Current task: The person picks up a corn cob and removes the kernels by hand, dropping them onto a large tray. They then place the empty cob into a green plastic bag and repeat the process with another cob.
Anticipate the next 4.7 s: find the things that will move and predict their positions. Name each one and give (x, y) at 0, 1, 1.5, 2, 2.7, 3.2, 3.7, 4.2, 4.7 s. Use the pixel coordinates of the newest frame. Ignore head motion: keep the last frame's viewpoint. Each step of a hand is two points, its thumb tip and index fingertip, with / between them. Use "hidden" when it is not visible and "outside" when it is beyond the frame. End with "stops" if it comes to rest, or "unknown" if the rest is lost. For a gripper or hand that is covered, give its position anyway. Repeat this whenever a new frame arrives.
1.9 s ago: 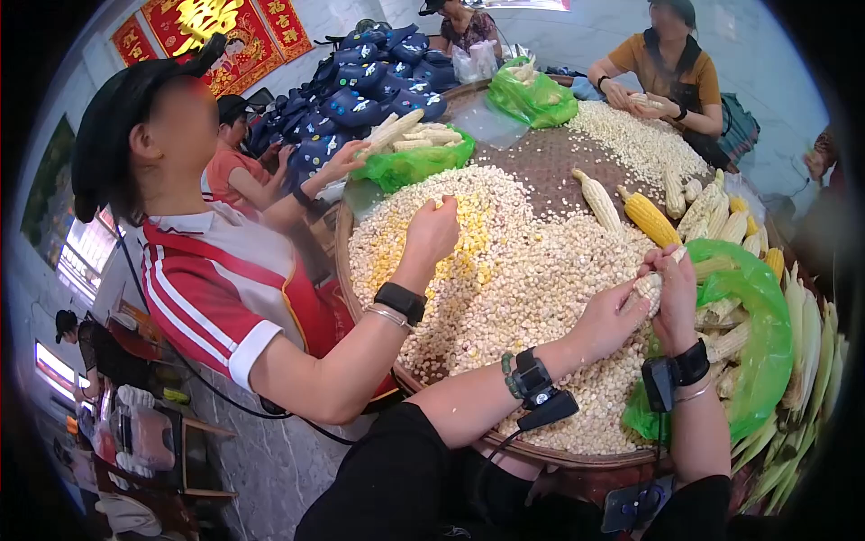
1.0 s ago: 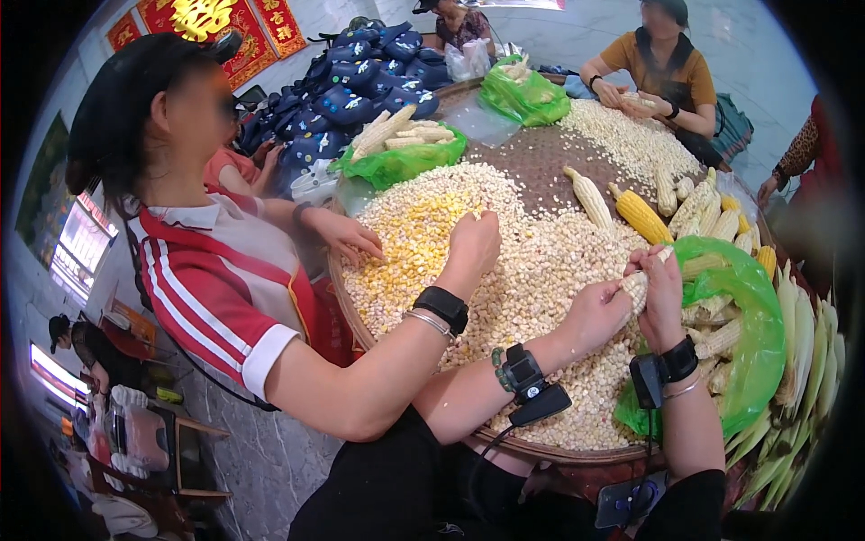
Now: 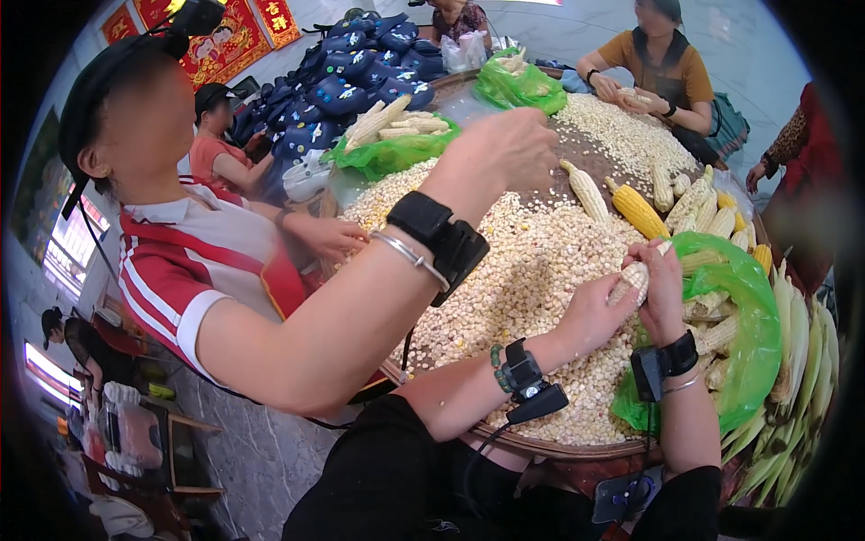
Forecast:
left hand: (634, 294)/(622, 296) (632, 298)/(619, 305) (617, 295)/(614, 299) (617, 275)/(619, 286) (637, 290)/(634, 307) (619, 287)/(623, 297) (614, 272)/(624, 284) (627, 293)/(628, 293) (611, 270)/(627, 283)

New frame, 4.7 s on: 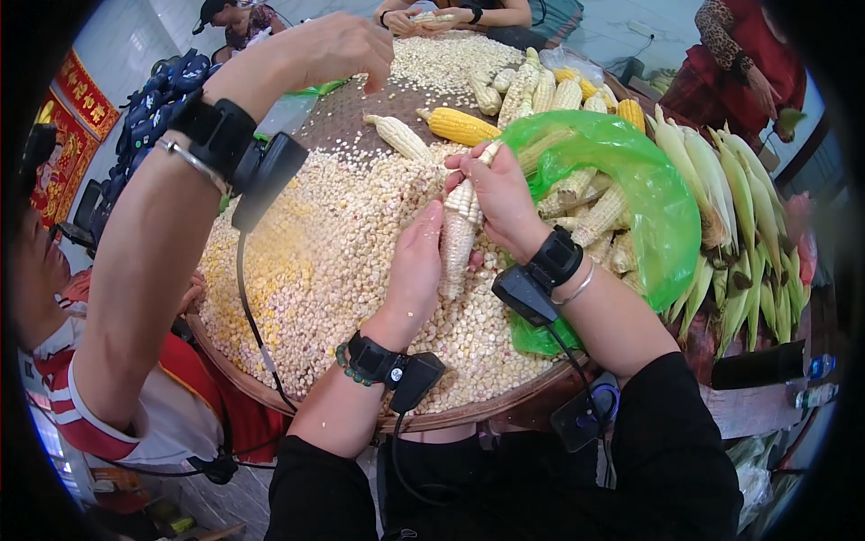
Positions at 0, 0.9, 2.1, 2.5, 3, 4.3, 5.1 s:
left hand: (435, 207)/(466, 210) (446, 217)/(466, 216) (456, 218)/(461, 221) (461, 226)/(463, 231) (429, 211)/(456, 219) (461, 210)/(475, 226) (444, 227)/(454, 232)
right hand: (465, 159)/(474, 155) (461, 162)/(472, 156) (456, 160)/(466, 155) (456, 164)/(466, 156) (453, 160)/(461, 156) (462, 162)/(466, 157) (449, 178)/(453, 169)

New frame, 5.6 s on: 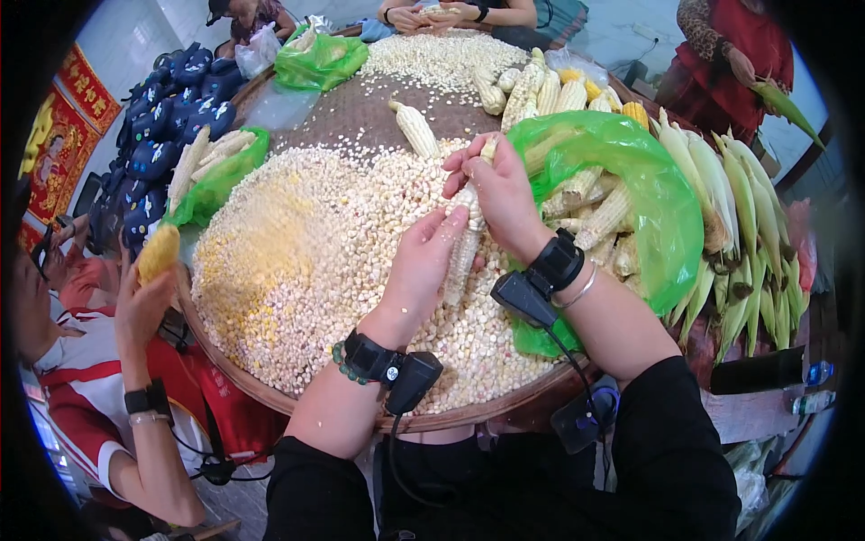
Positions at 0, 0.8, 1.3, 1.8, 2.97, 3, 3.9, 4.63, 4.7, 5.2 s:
white corn cob: (468, 222) (485, 191) (473, 202) (472, 206) (470, 209) (470, 209) (465, 222) (464, 217) (462, 216) (470, 217)
left hand: (457, 210)/(471, 220) (474, 192)/(484, 193) (454, 200)/(471, 206) (459, 201)/(473, 208) (467, 208)/(477, 216) (466, 209)/(477, 217) (456, 222)/(459, 228) (467, 219)/(472, 219) (462, 220)/(468, 221) (464, 210)/(473, 216)
right hand: (466, 160)/(471, 152) (488, 135)/(494, 127) (474, 138)/(476, 133) (470, 142)/(474, 137) (465, 152)/(467, 145) (465, 153)/(468, 146) (461, 165)/(461, 156) (457, 162)/(463, 153) (456, 162)/(462, 153) (462, 159)/(467, 151)

